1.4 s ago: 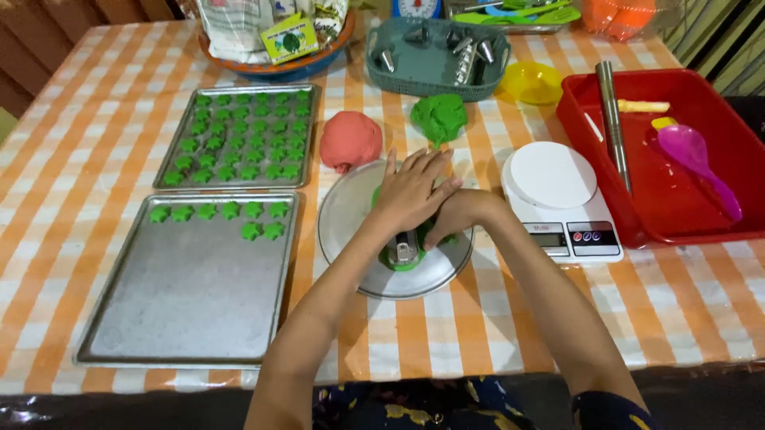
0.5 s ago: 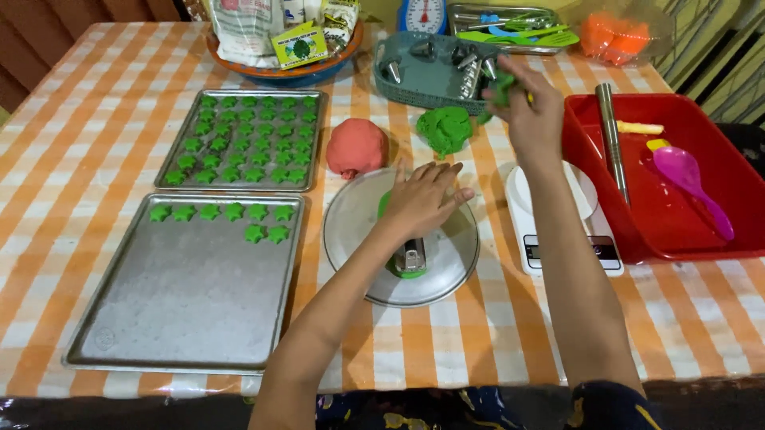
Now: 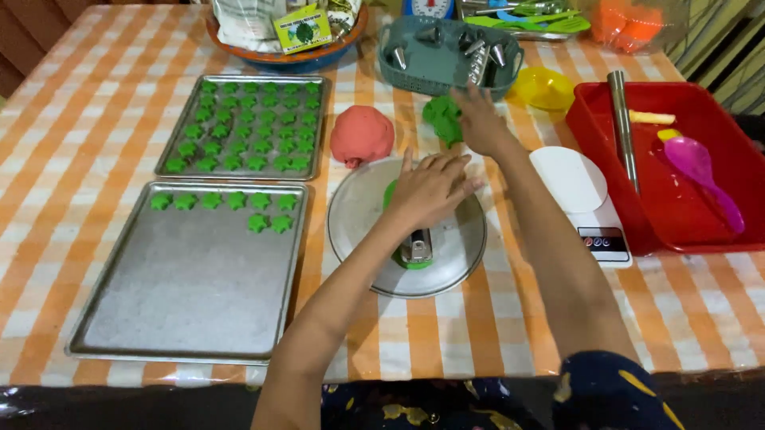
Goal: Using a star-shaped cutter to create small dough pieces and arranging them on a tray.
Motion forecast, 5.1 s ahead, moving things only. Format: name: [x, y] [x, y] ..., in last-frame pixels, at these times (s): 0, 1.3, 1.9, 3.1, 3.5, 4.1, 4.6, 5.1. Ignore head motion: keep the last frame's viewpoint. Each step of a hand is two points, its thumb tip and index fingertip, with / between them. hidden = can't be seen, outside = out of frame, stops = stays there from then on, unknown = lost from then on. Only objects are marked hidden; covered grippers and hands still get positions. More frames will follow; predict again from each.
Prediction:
metal dough cutter with black handle: [418, 241] [414, 219] [417, 220] stops
long green dough strip: [391, 197] [391, 197] [391, 197] [391, 226] [383, 228] [485, 55] [462, 124] [434, 144]
left hand: [480, 175]/[468, 158] [417, 150]/[431, 170] [414, 154]/[405, 187] [382, 221]/[393, 209] [377, 227]/[374, 217] [467, 44]/[468, 4] [478, 75]/[459, 64] [393, 242]/[395, 230]
right hand: [463, 120]/[451, 91] [438, 213]/[422, 222] [433, 227]/[418, 220] [434, 224]/[417, 218] [436, 223]/[418, 216] [449, 215]/[432, 221] [440, 222]/[430, 220] [437, 224]/[420, 218]

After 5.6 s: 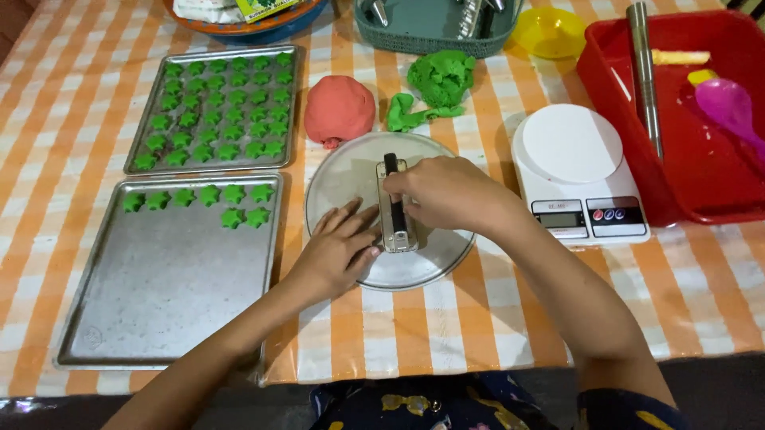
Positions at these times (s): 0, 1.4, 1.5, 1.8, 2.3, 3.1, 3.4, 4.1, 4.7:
left hand: [378, 249]/[384, 235] [372, 230]/[378, 219] [371, 229]/[375, 221] [370, 228]/[376, 220] [360, 237]/[372, 231] [373, 211]/[378, 198] [371, 208]/[382, 194] [407, 132]/[425, 118] [425, 148]/[453, 124]
right hand: [416, 210]/[400, 206] [415, 210]/[399, 205] [415, 209]/[399, 204] [416, 211]/[400, 206] [415, 210]/[401, 204] [416, 209]/[402, 206] [416, 209]/[402, 207] [416, 195]/[404, 203] [458, 179]/[441, 168]

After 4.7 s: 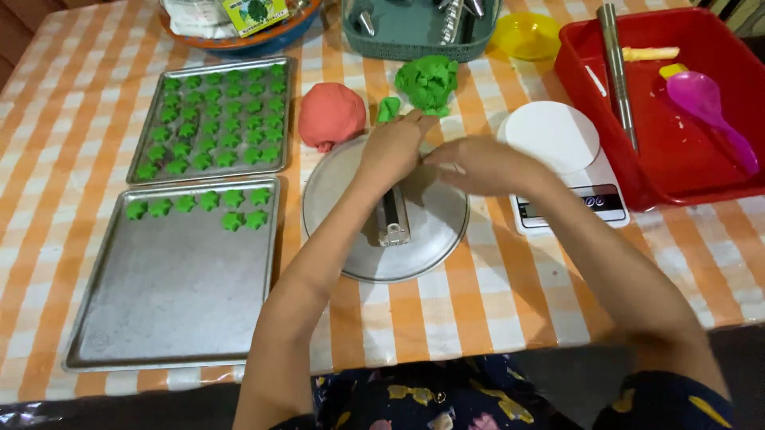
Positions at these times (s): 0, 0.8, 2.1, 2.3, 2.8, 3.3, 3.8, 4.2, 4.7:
left hand: [409, 148]/[435, 125] [403, 140]/[434, 115] [413, 134]/[435, 128] stops
right hand: [440, 174]/[425, 165] [414, 189]/[416, 187] [419, 177]/[411, 169] [418, 178]/[410, 170] [423, 160]/[423, 166] [411, 181]/[411, 179] [412, 185]/[404, 185] [406, 186]/[404, 179] [406, 188]/[409, 181]

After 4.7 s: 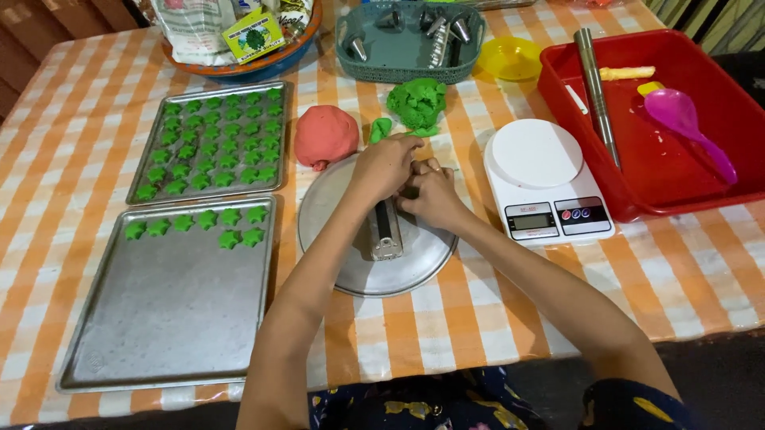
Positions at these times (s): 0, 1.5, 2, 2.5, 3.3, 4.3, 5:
right hand: [399, 204]/[401, 197] [398, 202]/[403, 198] [408, 194]/[418, 197] [402, 209]/[403, 206] [402, 201]/[404, 197] [401, 210]/[403, 205] [405, 220]/[406, 212]

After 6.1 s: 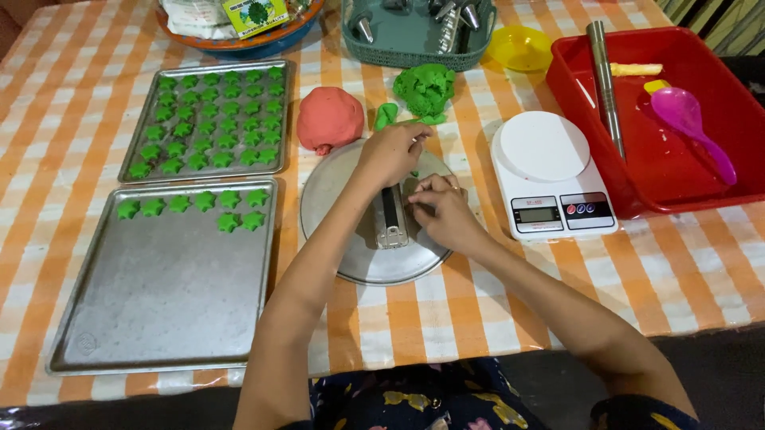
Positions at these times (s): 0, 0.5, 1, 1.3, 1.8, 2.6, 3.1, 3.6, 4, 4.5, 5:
right hand: [416, 210]/[410, 206] [411, 208]/[410, 202] [413, 198]/[413, 194] [427, 196]/[426, 198] [409, 225]/[412, 217] [415, 235]/[410, 229] [408, 235]/[411, 225] [419, 245]/[408, 232] [420, 247]/[409, 234] [420, 245]/[411, 233] [420, 229]/[407, 216]

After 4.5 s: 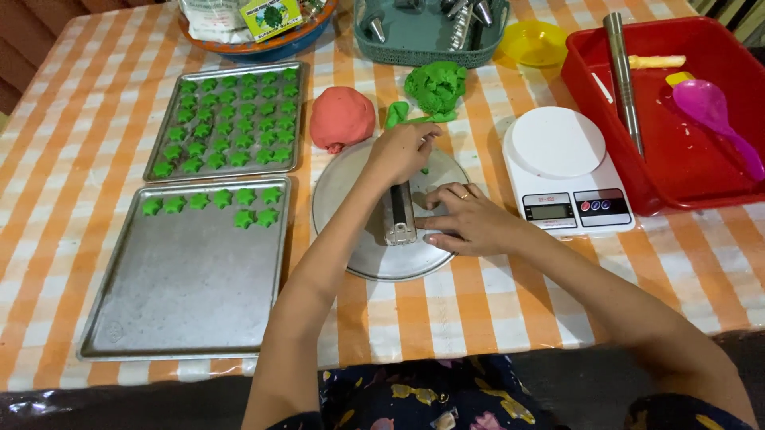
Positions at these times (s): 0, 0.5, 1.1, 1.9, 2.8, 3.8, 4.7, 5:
right hand: [430, 241]/[422, 229] [430, 225]/[418, 212] [434, 226]/[428, 214] [436, 192]/[435, 190] [423, 186]/[422, 179] [438, 166]/[433, 156] [424, 219]/[417, 219] [437, 199]/[427, 194]

